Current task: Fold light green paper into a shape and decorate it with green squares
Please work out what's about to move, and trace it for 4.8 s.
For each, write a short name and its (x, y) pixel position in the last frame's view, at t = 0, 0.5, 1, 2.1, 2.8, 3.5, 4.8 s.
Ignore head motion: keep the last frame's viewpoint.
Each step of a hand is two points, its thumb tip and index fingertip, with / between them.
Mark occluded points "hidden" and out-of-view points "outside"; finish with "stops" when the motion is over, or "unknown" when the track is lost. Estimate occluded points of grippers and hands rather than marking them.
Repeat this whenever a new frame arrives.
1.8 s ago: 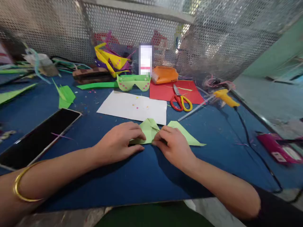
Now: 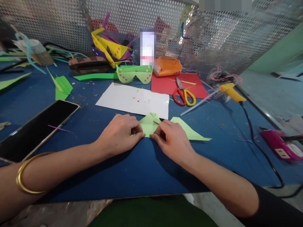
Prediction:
light green folded paper: (153, 125) (160, 129) stops
left hand: (143, 134)/(139, 137) (143, 134)/(139, 137) (134, 135)/(134, 139) (126, 131)/(124, 136) (125, 132)/(124, 136) (120, 131)/(117, 136) (108, 146)/(115, 136)
right hand: (154, 134)/(158, 137) (147, 154)/(143, 142) (146, 157)/(143, 141) (143, 159)/(139, 139) (136, 154)/(134, 136) (138, 153)/(131, 135) (140, 152)/(133, 136)

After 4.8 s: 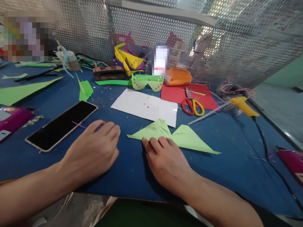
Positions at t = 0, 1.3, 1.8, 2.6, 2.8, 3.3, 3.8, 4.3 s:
light green folded paper: (168, 134) (168, 135) (170, 137) (172, 137) (171, 138) (173, 138) (178, 134) (181, 133)
left hand: (120, 145)/(126, 136) (142, 167)/(147, 143) (149, 171)/(150, 148) (158, 171)/(158, 142) (157, 170)/(158, 142) (158, 170)/(158, 141) (184, 169)/(186, 151) (184, 162)/(187, 151)
right hand: (148, 155)/(142, 138) (164, 152)/(159, 138) (159, 163)/(152, 143) (175, 161)/(170, 144) (185, 163)/(179, 145) (210, 164)/(204, 147) (209, 166)/(205, 148) (220, 153)/(214, 147)

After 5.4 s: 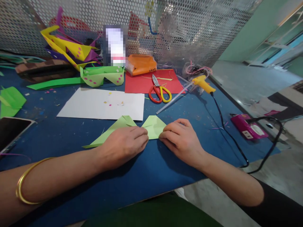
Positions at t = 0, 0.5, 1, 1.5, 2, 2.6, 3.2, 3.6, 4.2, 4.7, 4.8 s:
light green folded paper: (150, 129) (152, 128) (152, 128) (155, 126) (154, 126) (156, 126) (155, 121) (155, 120) (154, 120) (156, 126) (155, 128)
left hand: (149, 140)/(147, 142) (150, 134)/(147, 138) (148, 133)/(145, 137) (152, 133)/(148, 136) (152, 133)/(147, 137) (155, 133)/(148, 136) (155, 135)/(160, 134) (157, 136)/(160, 135) (159, 137)/(161, 134) (153, 127)/(151, 131) (150, 120)/(147, 127)
right hand: (162, 135)/(161, 138) (163, 133)/(161, 137) (162, 133)/(161, 134) (163, 133)/(162, 135) (164, 132)/(163, 126) (171, 132)/(171, 129) (171, 131)/(172, 126) (178, 130)/(180, 124) (173, 147)/(166, 134) (157, 154)/(157, 134) (157, 154)/(157, 134)

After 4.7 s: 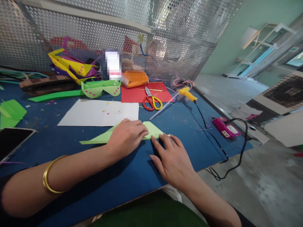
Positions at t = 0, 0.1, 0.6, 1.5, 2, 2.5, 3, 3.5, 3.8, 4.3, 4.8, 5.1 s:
light green folded paper: (150, 130) (149, 131) (135, 136) (136, 137) (137, 137) (137, 137) (137, 137) (137, 135) (136, 137) stops
left hand: (147, 131)/(146, 134) (145, 125)/(142, 131) (139, 111)/(134, 119) (134, 142)/(131, 143) (132, 138)/(130, 143) (131, 137)/(127, 142) (131, 137)/(127, 142) (130, 137)/(127, 142) (126, 138)/(124, 142) (122, 139)/(119, 143) stops
right hand: (152, 155)/(152, 137) (152, 155)/(151, 137) (153, 155)/(151, 138) (153, 155)/(151, 138) (154, 154)/(151, 138) (154, 154)/(151, 138) (141, 155)/(141, 140) (137, 157)/(135, 138) (137, 157)/(134, 139) (136, 157)/(133, 140) (126, 161)/(125, 143) (126, 159)/(125, 143)

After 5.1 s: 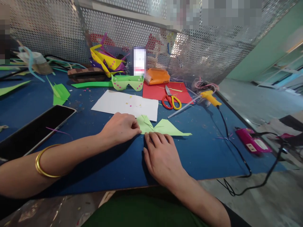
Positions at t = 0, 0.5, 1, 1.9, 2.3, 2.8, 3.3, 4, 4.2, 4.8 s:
light green folded paper: (154, 130) (154, 130) (151, 130) (143, 123) (142, 124) (141, 124) (141, 123) (140, 122) (139, 121) (136, 122)
left hand: (140, 129)/(137, 133) (137, 130)/(134, 133) (134, 130)/(132, 133) (130, 130)/(129, 133) (129, 130)/(126, 133) (128, 130)/(124, 134) (124, 130)/(121, 133) (118, 130)/(116, 133) (119, 130)/(117, 133) (110, 130)/(109, 133)
right hand: (145, 148)/(144, 133) (145, 148)/(144, 133) (141, 148)/(140, 133) (147, 146)/(135, 135) (147, 144)/(136, 136) (145, 145)/(134, 135) (144, 143)/(134, 136) (141, 144)/(129, 136) (138, 144)/(126, 135) (133, 142)/(122, 134)

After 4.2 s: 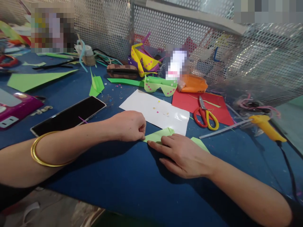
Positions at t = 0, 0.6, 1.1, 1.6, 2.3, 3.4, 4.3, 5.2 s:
light green folded paper: (167, 132) (164, 133) (165, 133) (165, 133) (165, 133) (176, 148) (181, 148) (186, 149)
left hand: (142, 136)/(140, 139) (134, 134)/(132, 136) (136, 134)/(132, 137) (136, 135)/(133, 137) (135, 134)/(132, 136) (137, 134)/(131, 134) (173, 177)/(176, 155) (171, 151)/(175, 153)
right hand: (161, 161)/(148, 145) (156, 157)/(145, 142) (154, 160)/(143, 141) (153, 157)/(142, 142) (152, 154)/(141, 140) (189, 177)/(178, 156) (215, 184)/(206, 162) (207, 171)/(199, 165)

